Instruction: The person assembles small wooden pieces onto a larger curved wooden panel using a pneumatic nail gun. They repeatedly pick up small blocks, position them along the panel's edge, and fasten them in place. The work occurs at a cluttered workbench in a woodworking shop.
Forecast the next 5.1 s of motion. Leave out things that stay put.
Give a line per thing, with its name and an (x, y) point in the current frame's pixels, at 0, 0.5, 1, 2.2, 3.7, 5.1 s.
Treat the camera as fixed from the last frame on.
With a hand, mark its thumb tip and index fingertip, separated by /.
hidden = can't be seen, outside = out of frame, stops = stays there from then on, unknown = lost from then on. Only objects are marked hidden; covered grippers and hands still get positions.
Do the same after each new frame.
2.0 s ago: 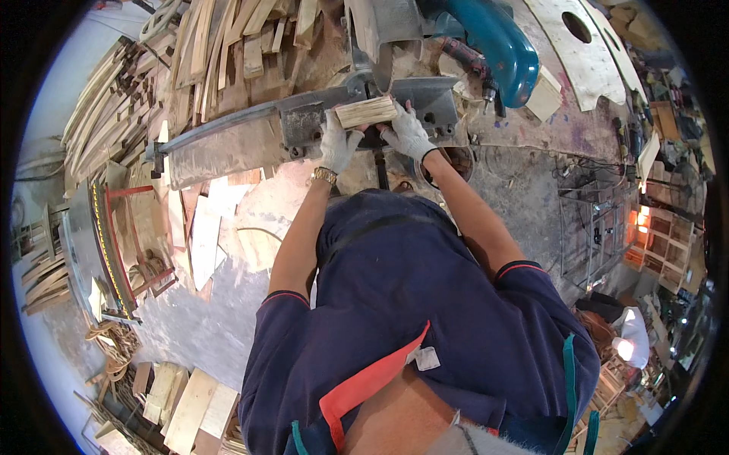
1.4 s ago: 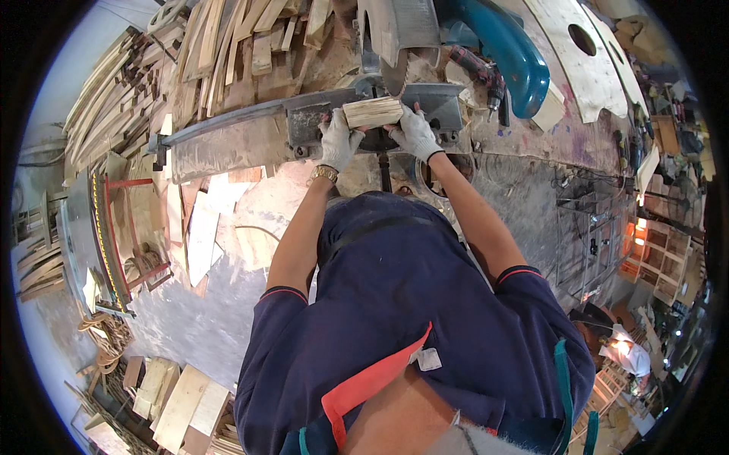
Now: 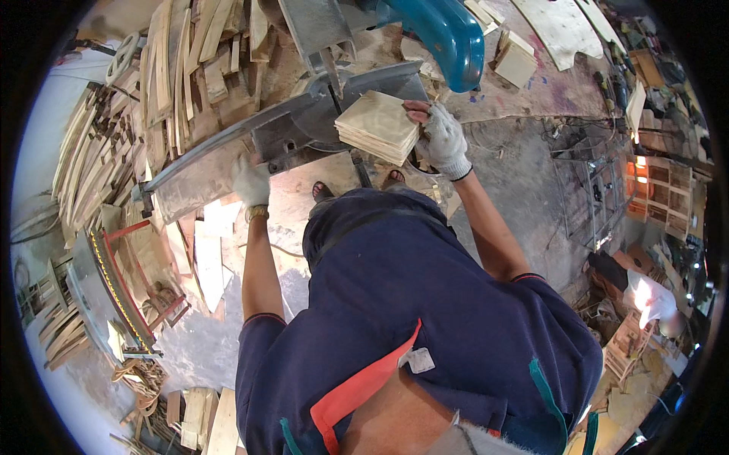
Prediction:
stack of plywood squares: (377, 126) (365, 120) (353, 123) (354, 123) (419, 151) (539, 100)
left hand: (261, 162)/(246, 154) (277, 187)/(264, 179) (337, 161)/(318, 139) (338, 146)/(331, 144) (389, 163)/(385, 154) (541, 111)/(516, 77)
right hand: (416, 126)/(412, 114) (384, 138)/(395, 123) (365, 131)/(369, 139) (379, 134)/(387, 132) (432, 175)/(438, 163) (541, 112)/(539, 114)

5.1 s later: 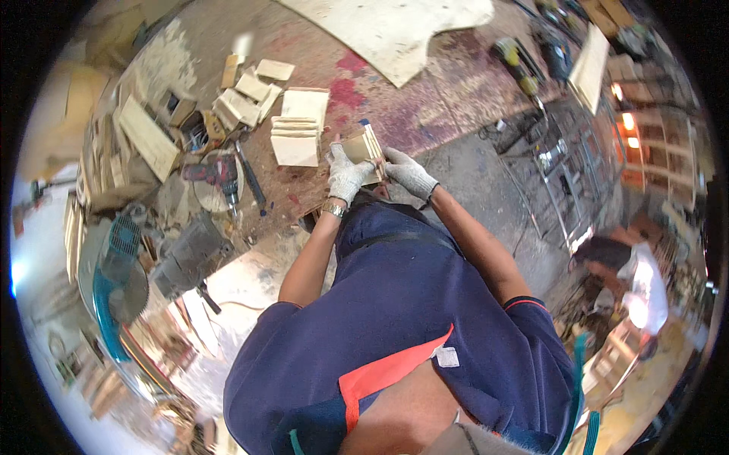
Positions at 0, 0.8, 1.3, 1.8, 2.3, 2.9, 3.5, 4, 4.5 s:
stack of plywood squares: (363, 154) (343, 151) stops
small plywood square: hidden (402, 120) (405, 108) (408, 76) (409, 75) (413, 74) stops
large curved plywood panel with hole: (382, 20) (382, 20) (397, 3) outside outside outside stops
left hand: (378, 162)/(333, 133) (379, 128)/(372, 129) (384, 110)/(376, 111) (395, 83)/(392, 87) (395, 85)/(392, 84) (398, 84)/(395, 89) (400, 82)/(397, 88) (397, 89)/(392, 91) (395, 86)/(389, 91)
right hand: (376, 166)/(379, 165) (424, 54)/(425, 56) (405, 46)/(408, 51) (410, 22)/(405, 30) (410, 39)/(407, 42) (412, 38)/(408, 39) (414, 37)/(407, 38) (414, 39)/(409, 41) (413, 40)/(409, 44)

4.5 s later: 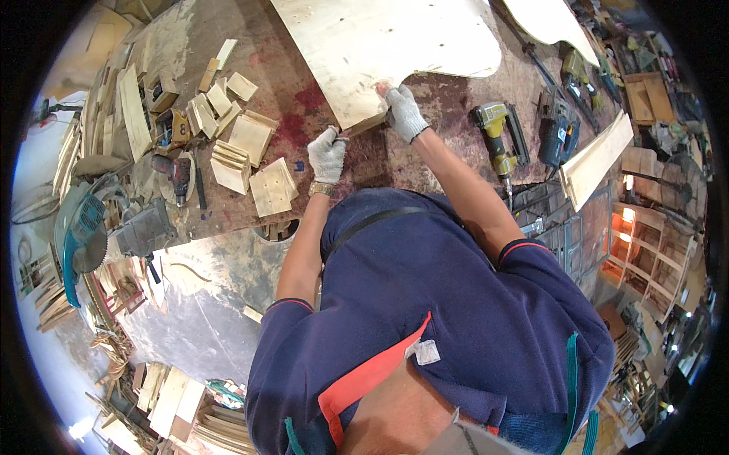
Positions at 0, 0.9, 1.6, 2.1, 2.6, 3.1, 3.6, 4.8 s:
large curved plywood panel with hole: (382, 40) (387, 38) (387, 30) (387, 27) (387, 25) (386, 23) (378, 24) (377, 19)
yellow pneumatic nail gun: (498, 134) (498, 130) (420, 108) (415, 111) (403, 112) (400, 120) (465, 128) (471, 139)
left hand: (341, 132)/(334, 136) (354, 74)/(343, 75) (359, 72)/(346, 74) (359, 71)/(347, 72) (359, 71)/(346, 72) (358, 72)/(347, 73) (347, 81)/(334, 77) (300, 191)/(261, 177)
right hand: (378, 83)/(377, 85) (482, 141)/(506, 121) (432, 121)/(428, 90) (423, 122)/(421, 84) (408, 126)/(410, 87) (406, 134)/(412, 99) (454, 151)/(462, 114) (381, 179)/(387, 161)

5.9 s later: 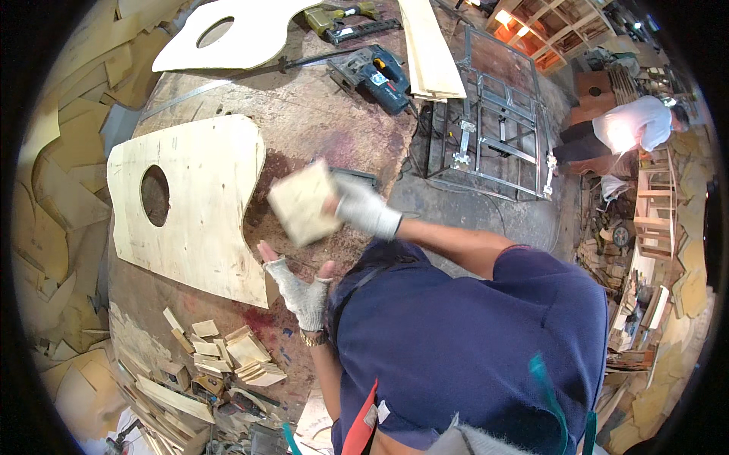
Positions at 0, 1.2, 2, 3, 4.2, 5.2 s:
stack of plywood squares: (305, 202) hidden hidden (434, 79) stops
fanned stack of plywood squares: (255, 361) (253, 358) (261, 363) (376, 90) (441, 55) (441, 55)
small plywood square: hidden hidden hidden (293, 348) (284, 208) (224, 185)
large curved plywood panel with hole: (191, 205) (191, 205) (191, 205) (191, 205) (191, 205) (159, 253)
left hand: (324, 259)/(261, 247) (285, 355)/(252, 377) (279, 354)/(262, 362) (302, 335)/(288, 363) (210, 299)/(187, 301) (154, 331)/(158, 320)
right hand: (326, 203)/(326, 193) (239, 336)/(238, 317) (270, 362)/(244, 341) (380, 98)/(383, 91) (287, 207)/(283, 209) (216, 174)/(222, 170)

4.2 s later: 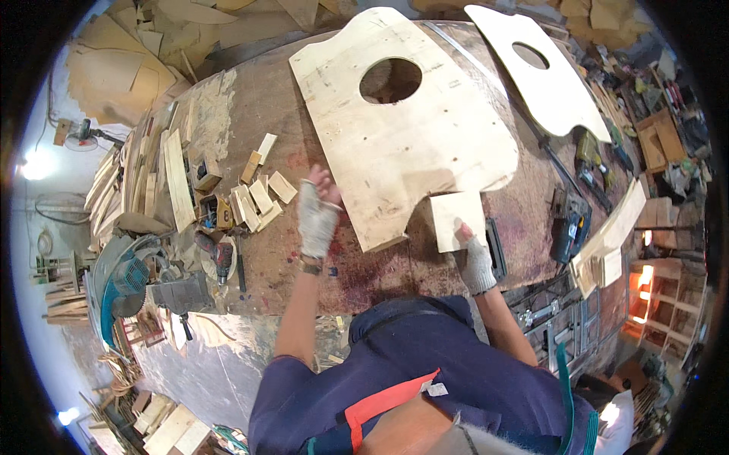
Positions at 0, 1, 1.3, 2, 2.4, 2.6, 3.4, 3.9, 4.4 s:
small plywood square: (458, 221) (455, 159) (512, 157) (444, 163) (435, 172) (431, 139) (432, 256) (420, 246) (421, 236)
large curved plywood panel with hole: (401, 119) (355, 116) (365, 102) (379, 154) (368, 170) (353, 160) (366, 155) stops
left hand: (340, 190)/(323, 165) (249, 132)/(260, 130) (299, 151)/(306, 147) (316, 221)/(298, 225) (319, 268)/(328, 281) (337, 253)/(345, 251) (393, 233)/(394, 216) (387, 234)/(384, 209) (414, 242)/(393, 209)
right hand: (464, 225)/(453, 218) (465, 149)/(461, 148) (520, 162)/(509, 153) (459, 166)/(446, 157) (435, 176)/(434, 169) (436, 140)/(425, 138) (441, 263)/(439, 256) (428, 253)/(428, 244) (433, 237)/(435, 228)

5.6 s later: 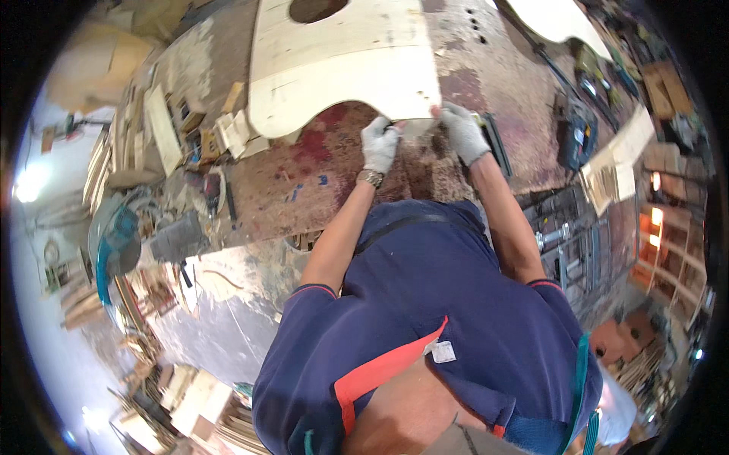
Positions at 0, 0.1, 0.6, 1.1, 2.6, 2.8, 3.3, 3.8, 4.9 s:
small plywood square: (417, 127) (424, 114) (436, 109) (427, 117) (426, 126) (411, 126) (415, 128) stops
large curved plywood panel with hole: (342, 57) (337, 50) (334, 38) (332, 44) (337, 45) (334, 55) (341, 50) stops
left hand: (398, 122)/(396, 120) (409, 111)/(409, 108) (425, 109)/(426, 100) (412, 118)/(414, 110) (409, 125)/(409, 120) (400, 127)/(401, 126) (399, 125)/(396, 116) (393, 126)/(394, 119) (397, 125)/(388, 111)
right hand: (432, 103)/(428, 107) (445, 90)/(438, 90) (461, 87)/(452, 87) (450, 95)/(441, 93) (447, 105)/(441, 107) (438, 110)/(433, 112) (432, 109)/(426, 110) (434, 119)/(437, 122) (453, 151)/(473, 131)

